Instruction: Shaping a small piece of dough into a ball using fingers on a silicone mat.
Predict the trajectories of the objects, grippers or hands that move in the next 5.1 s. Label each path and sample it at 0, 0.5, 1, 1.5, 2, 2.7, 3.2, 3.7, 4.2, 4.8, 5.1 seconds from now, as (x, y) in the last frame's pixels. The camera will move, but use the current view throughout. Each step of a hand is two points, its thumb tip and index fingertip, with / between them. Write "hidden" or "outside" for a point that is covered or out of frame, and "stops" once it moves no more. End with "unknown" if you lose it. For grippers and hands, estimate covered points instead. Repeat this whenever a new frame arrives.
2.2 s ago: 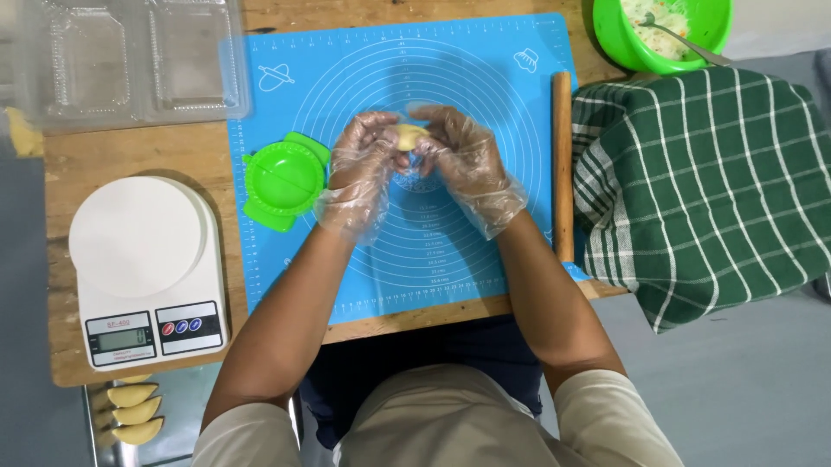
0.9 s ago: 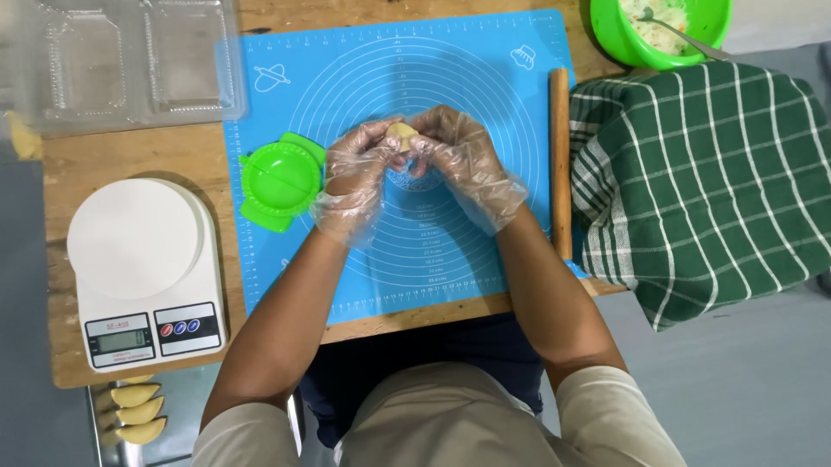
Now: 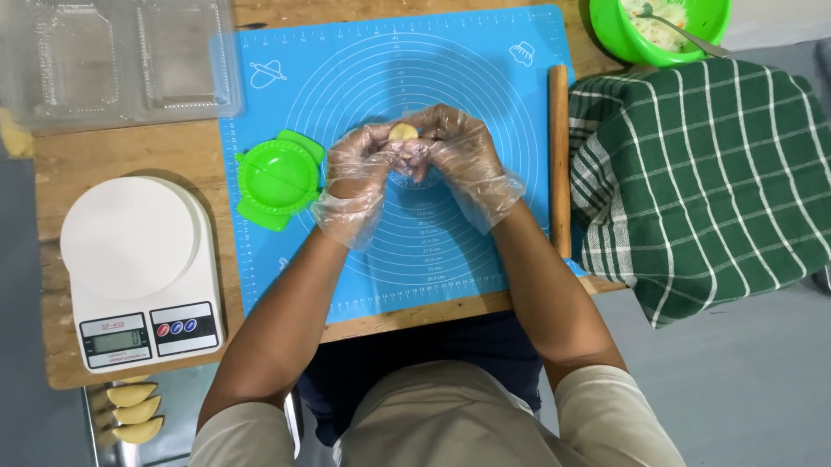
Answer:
left hand: (406, 139)/(400, 124) (419, 137)/(403, 117) (418, 138)/(398, 112) (416, 134)/(401, 114) (418, 140)/(405, 116) (422, 138)/(406, 124) (411, 125)/(393, 102) (408, 131)/(389, 112) (406, 127)/(392, 104) (406, 132)/(399, 107) (411, 132)/(399, 112)

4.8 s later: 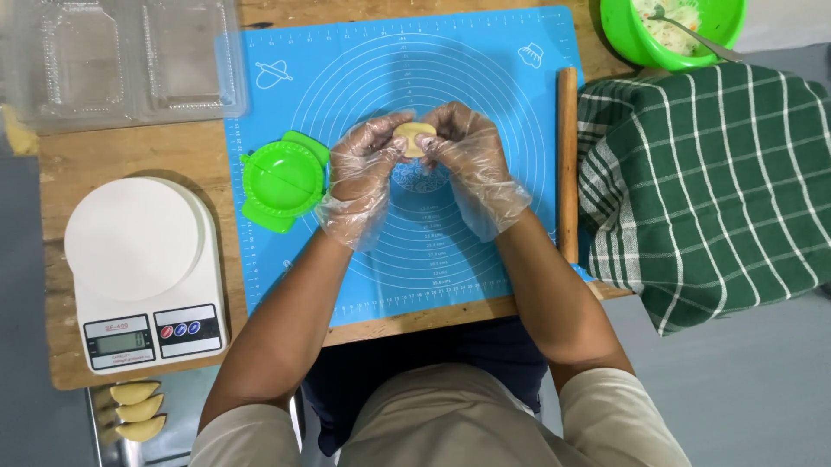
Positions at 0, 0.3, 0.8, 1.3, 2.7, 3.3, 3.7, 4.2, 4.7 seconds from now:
left hand: (412, 134)/(405, 108) (417, 134)/(405, 114) (421, 137)/(406, 115) (419, 136)/(405, 110) (417, 139)/(413, 124) (421, 142)/(409, 125) (410, 136)/(399, 116) (420, 146)/(400, 115) (423, 144)/(411, 126)

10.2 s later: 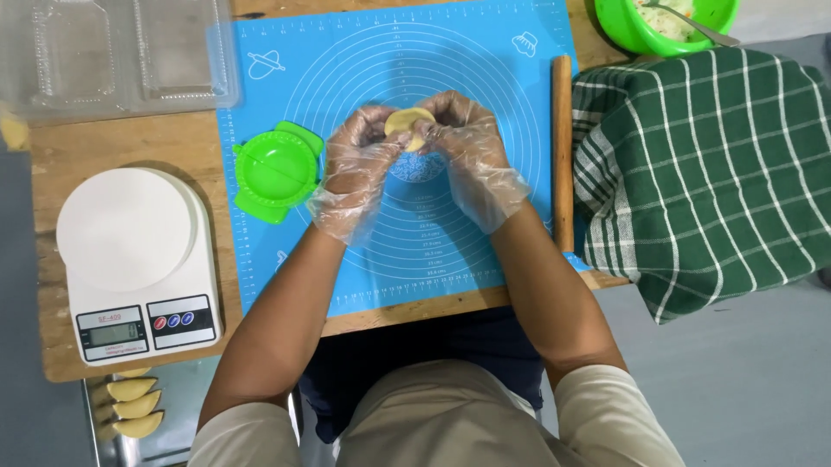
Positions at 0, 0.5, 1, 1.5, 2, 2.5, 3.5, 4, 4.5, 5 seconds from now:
left hand: (415, 130)/(404, 112) (408, 132)/(403, 118) (409, 124)/(402, 113) (420, 138)/(410, 122) (404, 139)/(403, 126) (396, 135)/(392, 120) (408, 134)/(406, 129) (412, 134)/(403, 140) (404, 127)/(405, 126) (375, 122)/(398, 112)

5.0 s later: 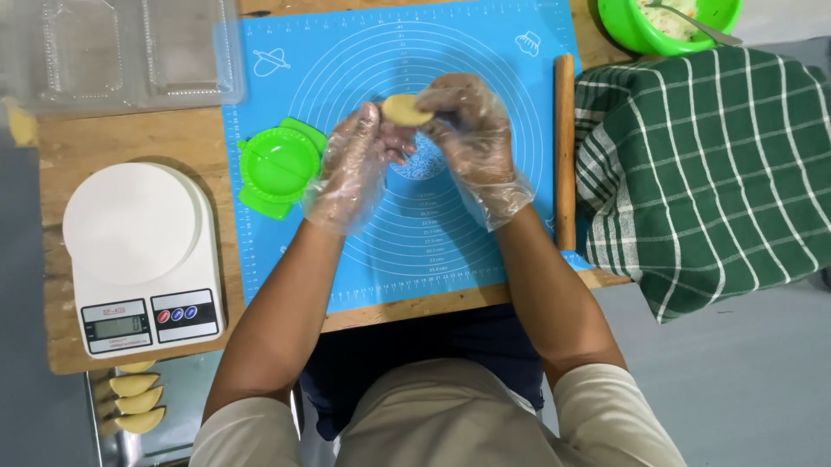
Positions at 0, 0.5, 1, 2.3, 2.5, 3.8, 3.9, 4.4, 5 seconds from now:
small pale yellow dough piece: (406, 110) (402, 122) (406, 123) (412, 131) (398, 123) (409, 120) (405, 118) (397, 126) (399, 126)
left hand: (378, 117)/(401, 108) (408, 125)/(397, 105) (406, 126)/(400, 103) (417, 119)/(407, 108) (392, 120)/(387, 114) (398, 116)/(393, 119) (395, 115)/(392, 120) (406, 119)/(403, 114) (399, 127)/(393, 111)
right hand: (420, 116)/(425, 111) (400, 130)/(403, 112) (404, 122)/(407, 114) (407, 118)/(409, 122) (395, 140)/(399, 120) (404, 132)/(413, 117) (401, 128)/(410, 115) (392, 127)/(400, 122) (404, 135)/(414, 127)

